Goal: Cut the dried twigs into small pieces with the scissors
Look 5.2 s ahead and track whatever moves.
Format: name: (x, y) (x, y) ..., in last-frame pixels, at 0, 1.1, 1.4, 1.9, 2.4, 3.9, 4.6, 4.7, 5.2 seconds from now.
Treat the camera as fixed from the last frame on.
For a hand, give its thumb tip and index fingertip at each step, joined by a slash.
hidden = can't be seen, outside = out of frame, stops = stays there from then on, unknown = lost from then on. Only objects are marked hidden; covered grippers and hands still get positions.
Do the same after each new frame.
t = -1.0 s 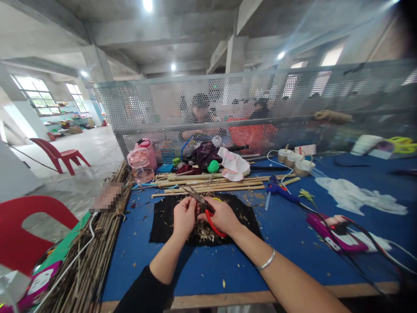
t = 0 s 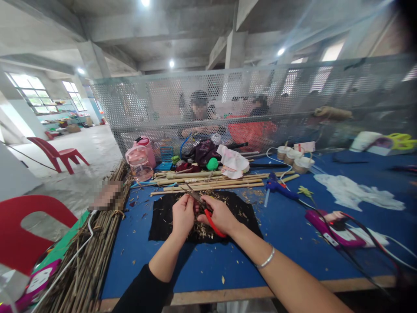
red and yellow scissors: (205, 209) (204, 207) (204, 206) (299, 240) (272, 233) (245, 231) (230, 228) stops
small bunch of dried twigs: (196, 203) (195, 202) (193, 200) hidden hidden (202, 204) (201, 216) stops
left hand: (194, 196)/(198, 200) (193, 195)/(198, 201) (190, 193)/(195, 199) (180, 196)/(181, 197) (195, 196)/(193, 199) (201, 205)/(201, 203) (198, 219)/(199, 217) stops
right hand: (197, 218)/(198, 200) (194, 218)/(196, 201) (197, 214)/(199, 200) (291, 237)/(300, 233) (263, 233)/(265, 223) (237, 237)/(237, 219) (219, 213)/(222, 232) stops

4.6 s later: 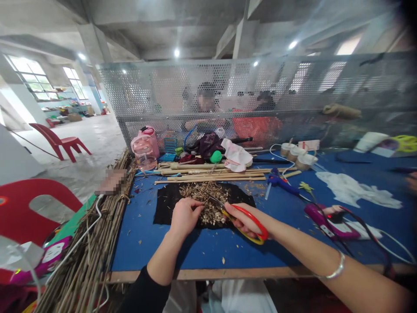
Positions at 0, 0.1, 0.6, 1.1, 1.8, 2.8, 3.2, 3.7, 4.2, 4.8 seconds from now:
left hand: (202, 207)/(203, 206) (201, 206)/(202, 205) (203, 206)/(204, 206) (202, 205)/(202, 206) (204, 207)/(203, 206) (206, 201)/(206, 198) (205, 198)/(205, 198) (204, 199)/(207, 201) (202, 200)/(203, 202) (202, 200)/(202, 201)

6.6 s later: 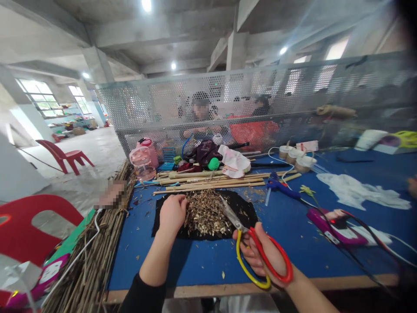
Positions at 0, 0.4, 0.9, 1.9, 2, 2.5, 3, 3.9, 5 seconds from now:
red and yellow scissors: (248, 237) (253, 238) (252, 237) (225, 231) (225, 231) (225, 230) (225, 231) (232, 219) (246, 227)
left hand: (185, 200)/(185, 199) (187, 208)/(188, 205) (182, 205)/(187, 194) (199, 208)/(197, 206) (198, 207)/(197, 208) (199, 209)/(196, 207) (199, 211)/(197, 210) (223, 218)/(226, 227) (223, 228)/(227, 247)
right hand: (251, 221)/(235, 236) (262, 227)/(242, 237) (259, 226)/(239, 234) (213, 215)/(216, 232) (214, 215)/(216, 232) (213, 213)/(216, 232) (214, 216)/(218, 234) (227, 212)/(220, 211) (234, 252)/(222, 226)

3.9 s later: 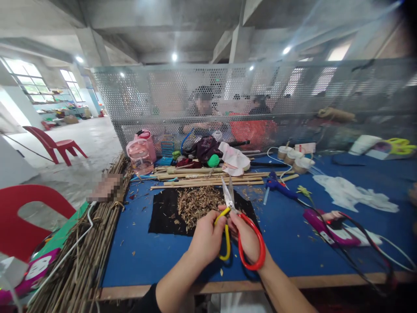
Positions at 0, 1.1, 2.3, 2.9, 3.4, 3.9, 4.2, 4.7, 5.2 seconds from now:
red and yellow scissors: (234, 217) (248, 226) (259, 229) (257, 222) (252, 220) (260, 216) (251, 211) (240, 222) (225, 215)
pile of cut twig pieces: (199, 207) (199, 207) (199, 207) (199, 207) (199, 207) (210, 210) stops
left hand: (224, 216)/(227, 225) (225, 226)/(228, 245) (193, 195)/(194, 186) (215, 196)/(211, 192) (191, 186)/(194, 183) (193, 191)/(196, 183) (201, 208)/(187, 186) (201, 196)/(201, 192) (202, 203)/(208, 199)
right hand: (229, 210)/(221, 208) (237, 251)/(223, 224) (250, 258)/(241, 216) (255, 223)/(243, 217) (254, 217)/(239, 218) (260, 212)/(247, 211) (249, 208)/(239, 208) (235, 203)/(231, 227) (217, 198)/(218, 218)

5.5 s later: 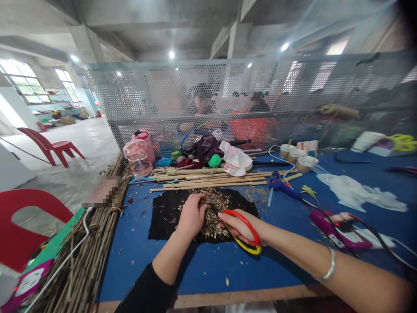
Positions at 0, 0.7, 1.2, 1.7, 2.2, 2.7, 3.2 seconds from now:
red and yellow scissors: (231, 223) (227, 221) (225, 219) (235, 220) (218, 217) (222, 218) (253, 223)
left hand: (204, 205)/(206, 197) (197, 209)/(202, 201) (196, 211)/(200, 204) (197, 210)/(194, 198) (194, 211)/(200, 207) (191, 207)/(196, 202) (194, 226)/(191, 205)
right hand: (218, 212)/(224, 228) (217, 203)/(220, 228) (209, 213)/(220, 227) (226, 200)/(227, 226) (206, 200)/(213, 225) (209, 218)/(221, 226) (244, 212)/(245, 229)

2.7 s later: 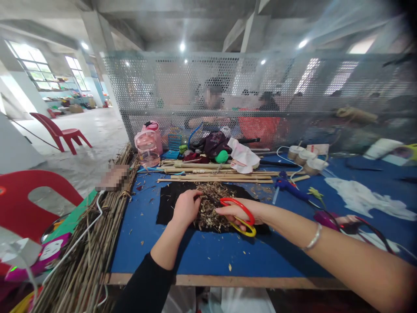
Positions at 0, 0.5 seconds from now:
red and yellow scissors: (228, 210) (260, 216)
left hand: (198, 198)/(203, 194) (200, 216)/(197, 197)
right hand: (216, 209)/(227, 217) (251, 205)/(251, 222)

